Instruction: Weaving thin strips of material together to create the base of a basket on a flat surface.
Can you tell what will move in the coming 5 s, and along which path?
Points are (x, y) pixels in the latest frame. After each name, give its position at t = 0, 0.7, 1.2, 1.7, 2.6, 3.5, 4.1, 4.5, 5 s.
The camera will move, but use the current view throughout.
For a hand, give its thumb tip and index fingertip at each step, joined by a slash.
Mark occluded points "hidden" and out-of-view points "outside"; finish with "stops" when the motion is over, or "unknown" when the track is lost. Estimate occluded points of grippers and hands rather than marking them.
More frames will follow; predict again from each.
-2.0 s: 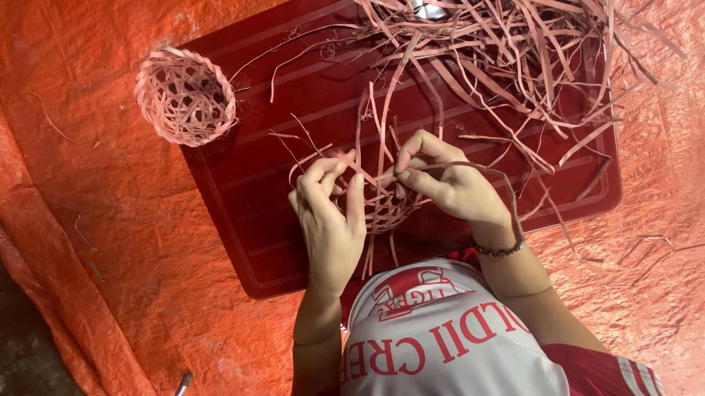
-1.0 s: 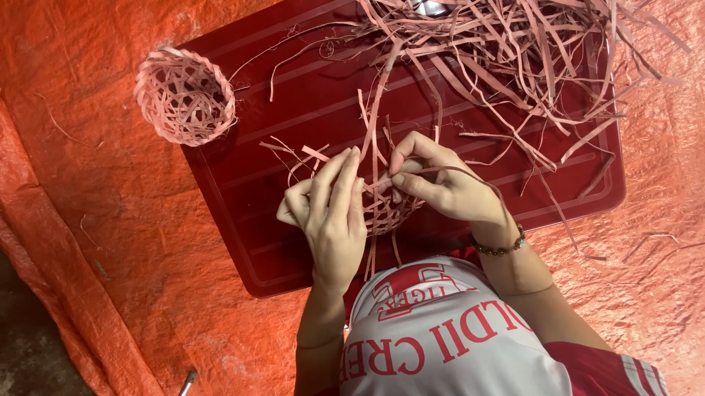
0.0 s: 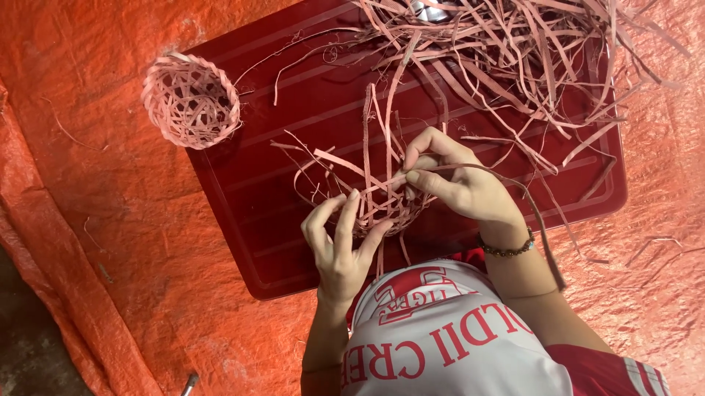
left hand: (389, 221)/(355, 193) (391, 216)/(377, 195) (398, 219)/(370, 190) (397, 226)/(354, 203) (353, 210)/(344, 219) (388, 242)/(359, 224) (400, 245)/(362, 227) (400, 232)/(380, 215) (402, 226)/(372, 203)
right hand: (408, 177)/(404, 168) (417, 171)/(417, 155) (395, 171)/(400, 164) (424, 176)/(428, 171) (400, 188)/(406, 186) (424, 180)/(427, 176) (418, 179)/(422, 173) (416, 184)/(419, 180) (413, 182)/(416, 178)

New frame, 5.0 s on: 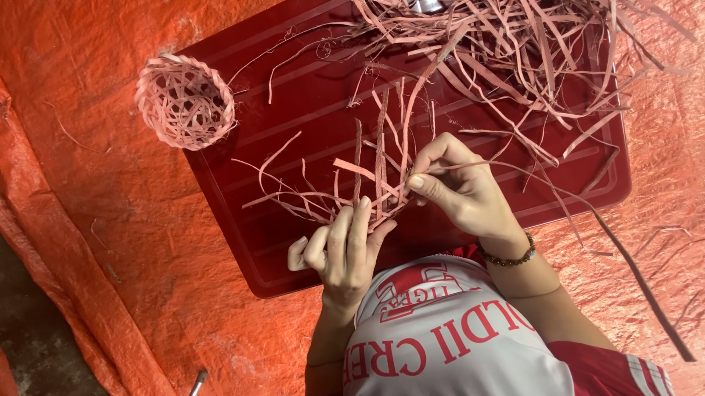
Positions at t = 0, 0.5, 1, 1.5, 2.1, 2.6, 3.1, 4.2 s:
left hand: (396, 222)/(365, 200) (427, 232)/(393, 204) (409, 213)/(382, 188) (409, 226)/(387, 211) (384, 233)/(345, 218) (377, 229)/(351, 219) (394, 221)/(360, 205) (392, 220)/(365, 212)
right hand: (406, 177)/(410, 173) (402, 182)/(406, 179) (397, 189)/(401, 185) (404, 181)/(407, 178) (409, 182)/(413, 176) (404, 176)/(410, 171) (407, 184)/(410, 180) (398, 188)/(401, 187)

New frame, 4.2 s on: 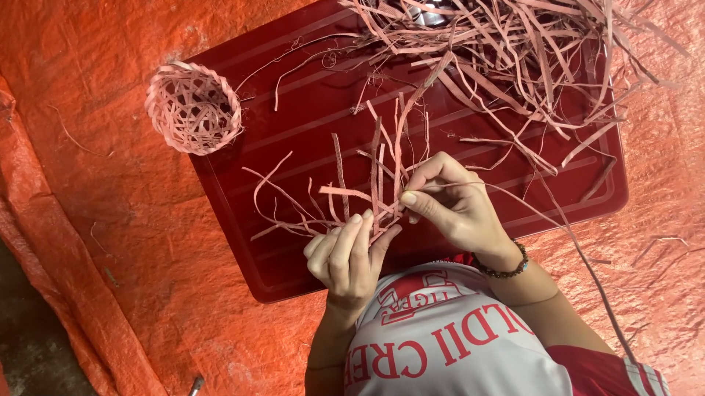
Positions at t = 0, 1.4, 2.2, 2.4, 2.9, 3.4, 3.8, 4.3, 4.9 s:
partly woven pink basket with loose strip ends: (367, 218) (362, 221) (372, 213) (371, 210) (367, 209) (367, 206) (371, 206) (373, 204) (356, 231)
left hand: (395, 226)/(369, 217) (392, 223)/(370, 216) (387, 234)/(350, 225) (381, 230)/(349, 222) (374, 225)/(352, 222) (376, 222)/(359, 216) (368, 237)/(318, 227) (373, 233)/(335, 222) (406, 237)/(414, 237)
right hand: (401, 195)/(404, 193) (400, 197)/(407, 198) (427, 176)/(431, 175) (424, 177)/(429, 176) (420, 176)/(427, 177) (422, 171)/(426, 172) (444, 160)/(446, 159) (445, 160)/(445, 158) (412, 210)/(417, 206)

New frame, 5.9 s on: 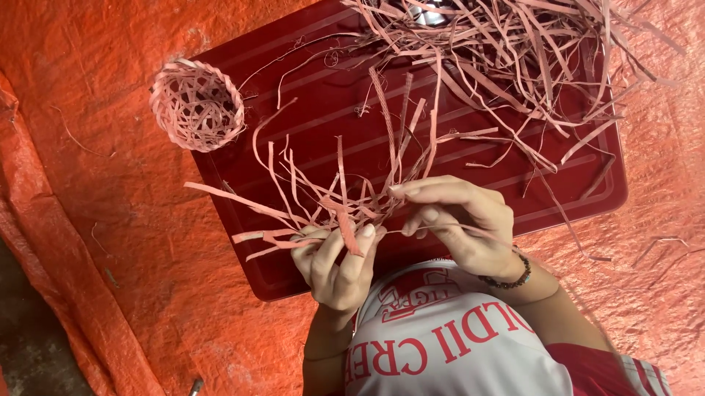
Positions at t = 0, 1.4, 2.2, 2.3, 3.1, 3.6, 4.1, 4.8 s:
left hand: (368, 226)/(374, 231) (354, 228)/(365, 227) (364, 230)/(358, 234) (362, 230)/(363, 236) (379, 219)/(383, 204) (381, 215)/(367, 208) (374, 213)/(380, 206) (382, 222)/(376, 221)
right hand: (428, 208)/(407, 198) (394, 215)/(386, 205) (384, 215)/(390, 212) (382, 211)/(390, 210) (392, 220)/(391, 215) (386, 214)/(393, 208) (388, 202)/(383, 201) (383, 218)/(389, 218)

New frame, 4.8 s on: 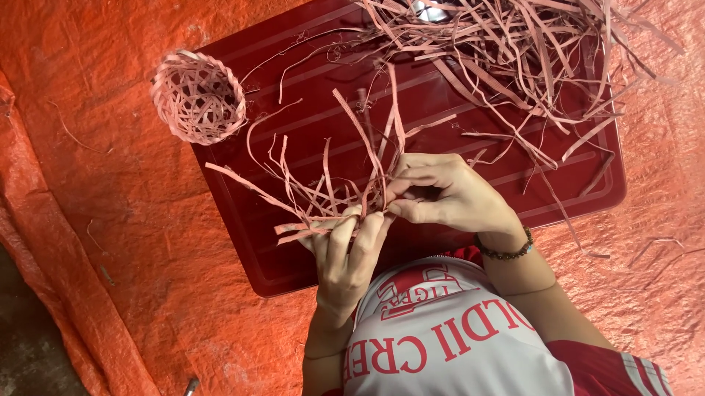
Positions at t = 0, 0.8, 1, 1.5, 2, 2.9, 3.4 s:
partly woven pink basket with loose strip ends: (350, 209) (352, 216) (353, 215) (354, 211) (353, 209) (359, 211) (367, 209)
left hand: (384, 216)/(378, 214) (392, 224)/(405, 217) (384, 232)/(359, 232) (379, 235)/(355, 230) (364, 244)/(290, 237) (360, 236)/(335, 227) (349, 248)/(275, 201)
right hand: (386, 210)/(391, 210) (386, 209)/(400, 215) (397, 199)/(409, 207) (401, 196)/(412, 211) (407, 187)/(422, 204) (410, 186)/(425, 200) (431, 207)/(427, 213)

